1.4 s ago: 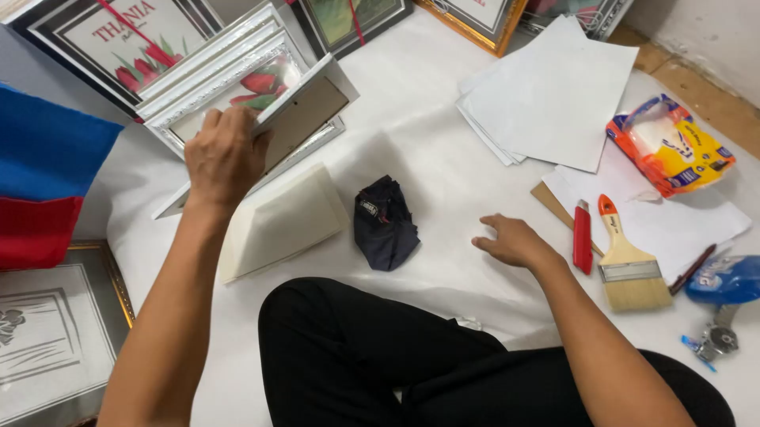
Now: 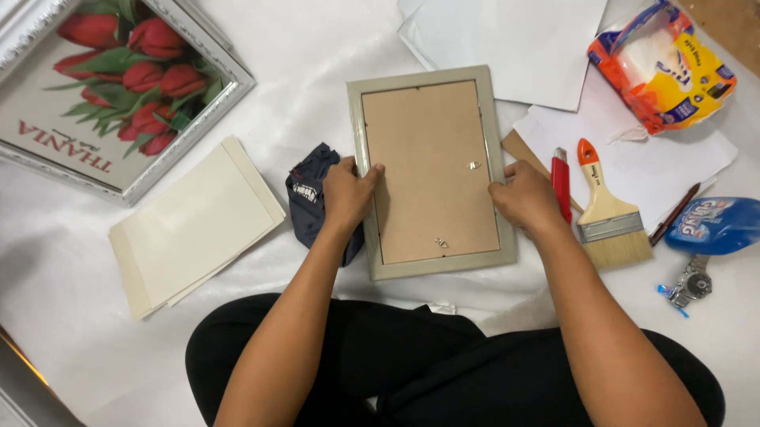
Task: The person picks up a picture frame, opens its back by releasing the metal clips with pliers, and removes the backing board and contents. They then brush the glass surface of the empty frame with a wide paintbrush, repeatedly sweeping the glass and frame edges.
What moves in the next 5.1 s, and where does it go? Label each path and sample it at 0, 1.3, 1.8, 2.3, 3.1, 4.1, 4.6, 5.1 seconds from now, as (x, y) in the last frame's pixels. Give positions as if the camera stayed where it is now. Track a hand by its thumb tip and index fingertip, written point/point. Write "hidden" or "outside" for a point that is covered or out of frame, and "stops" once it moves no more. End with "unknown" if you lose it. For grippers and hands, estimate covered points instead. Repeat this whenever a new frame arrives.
red utility knife: (560, 186) (529, 177) (485, 270) (479, 274) (482, 263) (530, 215) (523, 226) (521, 227)
left hand: (380, 169)/(363, 168) (398, 205)/(388, 180) (425, 245)/(433, 224) (427, 246)/(440, 225) (418, 260)/(428, 190) (374, 193)/(343, 191) (382, 221)/(362, 230) (380, 227)/(365, 214)
right hand: (493, 191)/(505, 179) (534, 185)/(530, 185) (474, 256)/(473, 260) (445, 241)/(462, 259) (445, 243)/(461, 258) (501, 186)/(525, 188) (493, 211)/(512, 211) (492, 218)/(513, 218)

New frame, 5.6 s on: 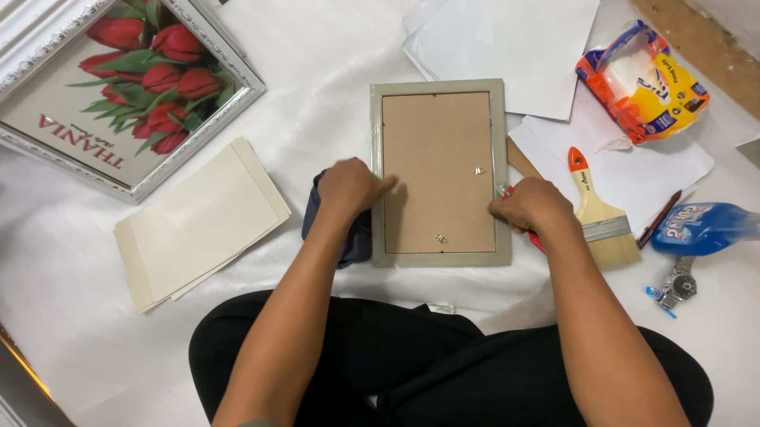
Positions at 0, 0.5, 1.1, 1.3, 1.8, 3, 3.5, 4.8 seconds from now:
brown backing board: (438, 172) (439, 168) (438, 167) (439, 169) (441, 170) (437, 168) (437, 168) (431, 139)
red utility knife: (524, 221) (514, 174) (531, 182) (532, 182) (531, 184) (532, 187) (534, 183) (518, 145)
left hand: (394, 182)/(360, 185) (382, 116)/(371, 123) (406, 229)/(387, 174) (399, 217)/(370, 157) (394, 205)/(379, 144) (496, 201)/(437, 148) (494, 182)/(446, 147) (481, 173)/(433, 120)
right hand: (497, 211)/(516, 224) (509, 181)/(515, 169) (506, 170)/(510, 165) (506, 169)/(510, 166) (490, 165)/(504, 170) (483, 165)/(499, 178) (507, 155)/(512, 172) (494, 144)/(508, 158)

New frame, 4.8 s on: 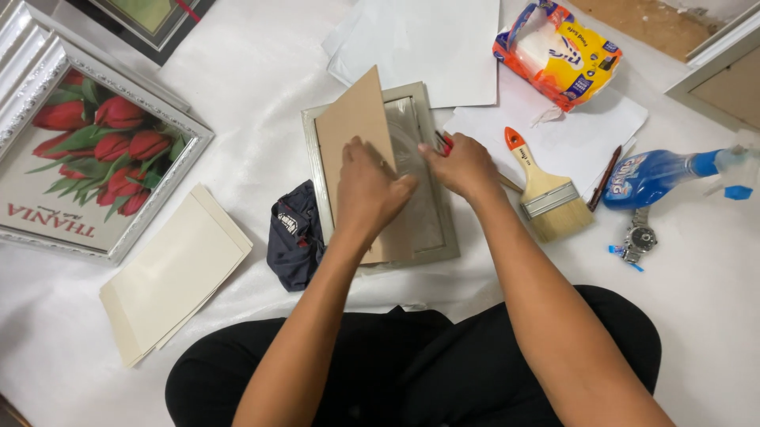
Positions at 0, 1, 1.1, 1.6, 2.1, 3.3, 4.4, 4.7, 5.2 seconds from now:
brown backing board: (360, 160) (376, 140) (367, 137) (329, 143) (290, 135) (252, 51) (242, 67) stops
red utility knife: (449, 148) (462, 171) (461, 173) (445, 171) (446, 172) (486, 158) (474, 202) stops
clear plastic film: (406, 160) (406, 160) (406, 160) (406, 160) (406, 160) (406, 160) (406, 160) (374, 186) (372, 184)
left hand: (406, 182)/(358, 143) (317, 176)/(307, 178) (313, 177)/(326, 175) (283, 175)/(293, 176) (250, 174)/(258, 170) (221, 96)/(231, 95) (429, 248)/(401, 234) (418, 238)/(406, 235) (365, 217)/(351, 228)
right hand: (424, 152)/(445, 162) (437, 174)/(442, 171) (433, 174)/(443, 173) (408, 154)/(412, 164) (412, 148)/(416, 155) (483, 178)/(498, 156) (446, 157)/(457, 131) (445, 159)/(454, 136) (438, 162)/(445, 145)

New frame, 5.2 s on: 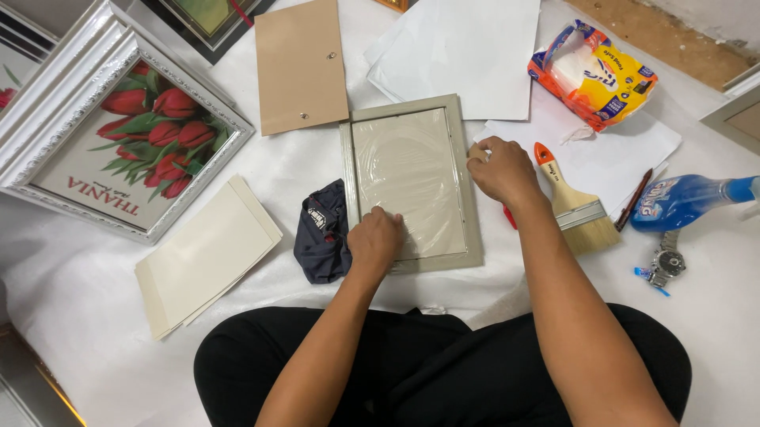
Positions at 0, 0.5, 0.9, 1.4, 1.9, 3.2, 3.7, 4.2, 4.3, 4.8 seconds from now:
red utility knife: (507, 206) (500, 183) (524, 217) (517, 195) stops
clear plastic film: (410, 184) (407, 184) (407, 183) (464, 158) (520, 198) stops
cream paper sheet: (410, 185) (410, 185) (410, 185) (410, 185) (410, 185) (404, 186) (411, 185) (345, 147) (351, 134) (364, 119)
left hand: (398, 216)/(382, 226) (404, 216)/(382, 214) (403, 213)/(397, 216) (472, 232)/(471, 212) (421, 233)/(373, 213) (412, 229)/(360, 213) (378, 213)/(370, 207) (306, 175)/(304, 153) (305, 176)/(301, 161) (344, 159)/(344, 161)
right hand: (476, 167)/(482, 152) (495, 183)/(511, 170) (516, 174)/(543, 157) (485, 176)/(490, 176) (441, 166)/(440, 156) (447, 203)/(469, 163) (462, 201)/(476, 169) (433, 148)/(434, 153) (416, 149)/(410, 159) (438, 157)/(436, 149)

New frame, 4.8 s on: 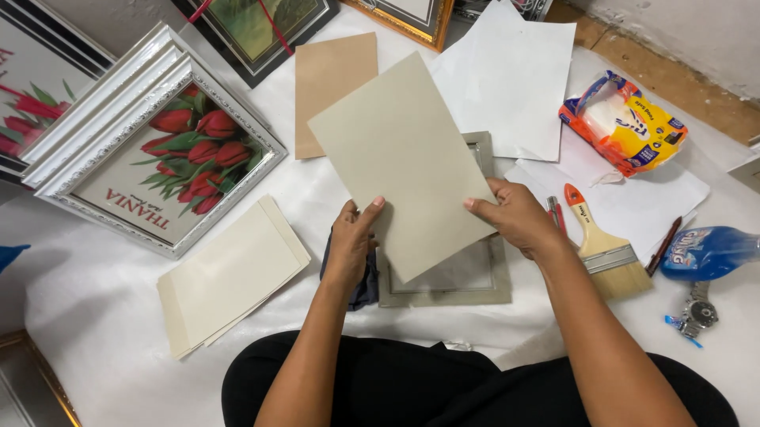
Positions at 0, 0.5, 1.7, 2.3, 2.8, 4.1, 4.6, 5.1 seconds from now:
cream paper sheet: (401, 166) (394, 178) (535, 103) (537, 66) (504, 84) (228, 261) stops
left hand: (379, 202)/(376, 203) (366, 203)/(363, 197) (374, 203)/(368, 199) (379, 204)/(368, 200) (375, 201)/(374, 205) (307, 239)/(296, 225) (470, 275)/(471, 260) (423, 270)/(423, 251)
right hand: (471, 204)/(468, 196) (480, 196)/(476, 189) (563, 164)/(562, 169) (574, 147)/(575, 156) (556, 157)/(557, 164) (502, 369)/(492, 349) outside outside

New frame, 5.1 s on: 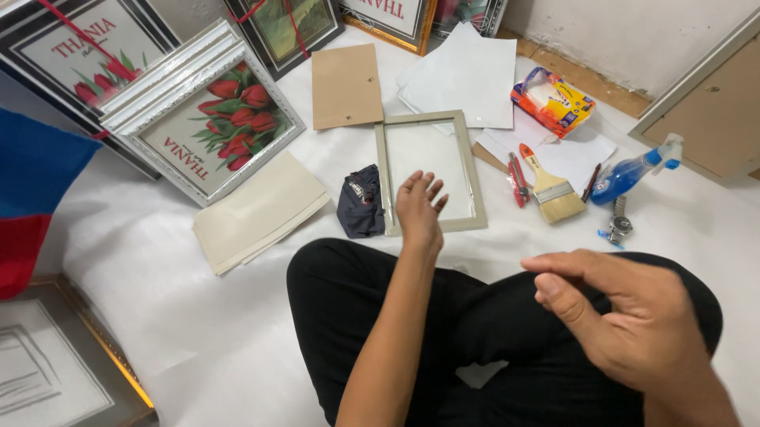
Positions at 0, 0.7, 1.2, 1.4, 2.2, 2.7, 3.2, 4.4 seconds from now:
grey picture frame: (430, 172) (430, 172) (430, 172) (397, 176) (403, 174) stops
wide paintbrush with orange tip: (549, 185) (549, 185) (538, 214) (549, 212) (415, 210) (430, 163) (407, 203) (468, 160)
left hand: (425, 177)/(423, 171) (353, 132)/(354, 131) (358, 168)/(357, 170) (356, 198)/(349, 206) (370, 200)/(357, 194) (372, 197)/(360, 194) (366, 178)/(359, 177) (373, 178)/(364, 180)
right hand: (542, 291)/(535, 266) (531, 127)/(531, 134) (533, 219)/(543, 206) (543, 214)/(558, 205) (423, 210)/(416, 205) (429, 169)/(426, 155) (407, 204)/(402, 192) (466, 149)/(467, 155)

